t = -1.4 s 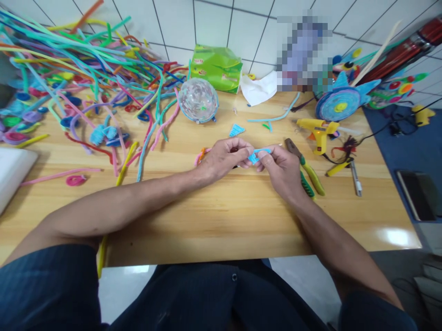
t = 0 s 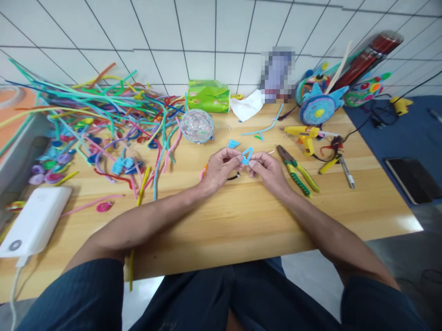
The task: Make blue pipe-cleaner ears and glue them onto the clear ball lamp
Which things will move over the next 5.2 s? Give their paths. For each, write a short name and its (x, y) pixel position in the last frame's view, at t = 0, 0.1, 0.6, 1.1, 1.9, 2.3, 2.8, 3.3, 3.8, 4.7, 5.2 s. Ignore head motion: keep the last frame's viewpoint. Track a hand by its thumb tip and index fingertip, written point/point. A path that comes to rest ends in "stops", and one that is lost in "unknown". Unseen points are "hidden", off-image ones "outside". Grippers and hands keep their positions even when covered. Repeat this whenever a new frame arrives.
blue pipe-cleaner triangle with open center: (247, 157) (248, 157) (261, 150) (255, 157) (239, 175) (240, 175) (242, 177) (242, 177) (243, 178) (243, 178) (246, 169)
left hand: (247, 157)/(240, 157) (248, 158)/(240, 158) (265, 162)/(253, 152) (258, 164)/(247, 161) (242, 163)/(236, 171) (242, 163)/(237, 168) (245, 167)/(240, 168) (243, 165)/(238, 169) (243, 167)/(243, 169) (243, 167)/(242, 168) (248, 173)/(239, 177)
right hand: (247, 161)/(249, 164) (245, 163)/(249, 168) (263, 154)/(262, 161) (257, 162)/(257, 170) (246, 176)/(252, 182) (245, 174)/(252, 180) (248, 177)/(254, 183) (248, 177)/(253, 183) (247, 179)/(252, 185) (245, 179)/(251, 184) (250, 173)/(253, 180)

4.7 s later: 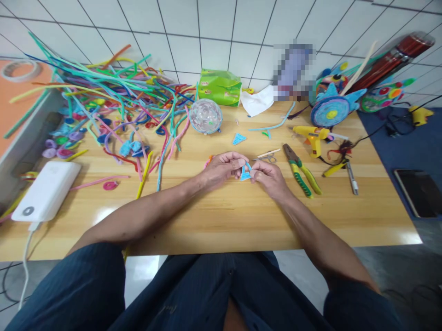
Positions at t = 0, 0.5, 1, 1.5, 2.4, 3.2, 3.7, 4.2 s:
blue pipe-cleaner triangle with open center: (246, 172) (250, 164) (248, 164) (249, 164) (233, 133) (253, 166) (250, 168) (247, 163)
short black pipe-cleaner piece: hidden hidden hidden hidden (232, 172) (269, 121) (258, 122) (258, 122)
left hand: (248, 160)/(246, 162) (252, 167)/(242, 171) (250, 165)/(240, 173) (249, 159)/(243, 167) (239, 138)/(227, 143) (255, 169)/(245, 173) (249, 170)/(244, 175) (251, 168)/(245, 169)
right hand: (248, 173)/(253, 179) (254, 168)/(255, 175) (251, 170)/(254, 179) (253, 168)/(254, 176) (253, 163)/(250, 160) (278, 130)/(276, 132) (284, 122)/(276, 119) (253, 167)/(253, 163)

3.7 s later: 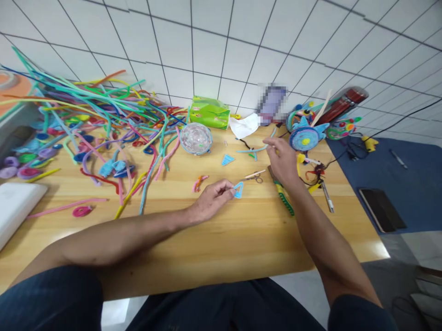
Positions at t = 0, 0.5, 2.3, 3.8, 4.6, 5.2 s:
blue pipe-cleaner triangle with open center: (238, 190) (236, 184) (231, 176) stops
yellow hot glue gun: (301, 160) (301, 160) hidden (269, 175) stops
left hand: (237, 192)/(233, 197) (239, 191)/(234, 191) (232, 182)/(229, 183) stops
right hand: (268, 147)/(261, 144) (241, 188)/(241, 184) unknown

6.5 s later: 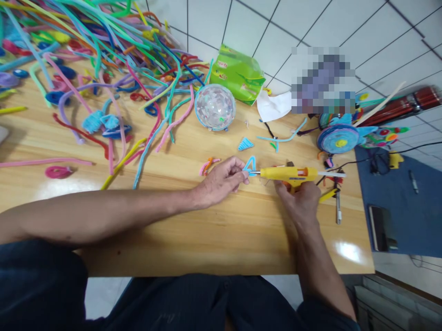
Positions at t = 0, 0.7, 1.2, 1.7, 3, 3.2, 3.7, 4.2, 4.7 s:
yellow hot glue gun: (291, 175) (295, 174) (296, 175) (294, 175) (324, 168) (322, 167) (324, 171) stops
light blue pipe-cleaner strand with bent end: (287, 140) (287, 140) (287, 140) (287, 140) (287, 140) (287, 140) (265, 139) (271, 152) (265, 172)
right hand: (277, 177)/(282, 185) (279, 178)/(283, 182) (281, 178)/(284, 180) (280, 179)/(283, 174) (314, 169)/(317, 172) (317, 178)/(322, 180) (270, 143)/(266, 141) (277, 149)/(270, 151) (254, 169)/(254, 173)

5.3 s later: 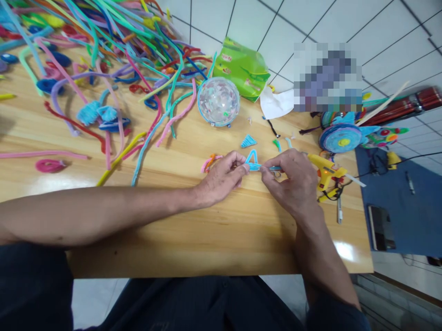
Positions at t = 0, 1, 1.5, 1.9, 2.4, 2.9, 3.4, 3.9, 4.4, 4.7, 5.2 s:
blue pipe-cleaner triangle with open center: (252, 162) (253, 163) (253, 163) (253, 163) (251, 159) (255, 170) (252, 174) stops
light blue pipe-cleaner strand with bent end: (274, 168) (275, 167) (274, 167) (274, 166) (281, 157) (287, 171) stops
left hand: (249, 166)/(244, 169) (249, 168)/(245, 171) (251, 169)/(245, 171) (250, 169)/(245, 171) (247, 163)/(244, 165) (253, 176)/(248, 175) (260, 178)/(247, 178) stops
right hand: (264, 165)/(263, 171) (263, 166)/(264, 171) (262, 165)/(264, 169) (262, 164)/(262, 168) (272, 176)/(274, 177) (261, 171)/(260, 174) (258, 174)/(258, 176) stops

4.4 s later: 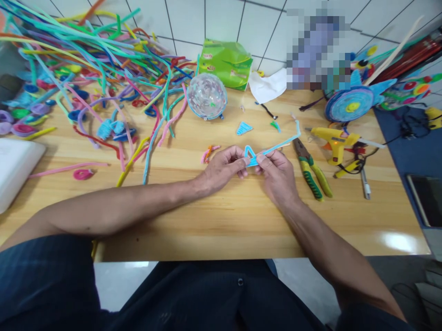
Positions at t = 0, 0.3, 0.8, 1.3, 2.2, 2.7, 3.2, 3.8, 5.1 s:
blue pipe-cleaner triangle with open center: (251, 157) (251, 157) (251, 157) (251, 158) (252, 157) (251, 158) (251, 157) (250, 157) (254, 176)
right hand: (255, 154)/(257, 159) (255, 154)/(258, 159) (254, 155)/(257, 160) (255, 155)/(257, 159) (256, 154)/(258, 159) (255, 154)/(258, 159) (257, 155)/(258, 161) (255, 156)/(257, 160) (252, 170)/(259, 170)

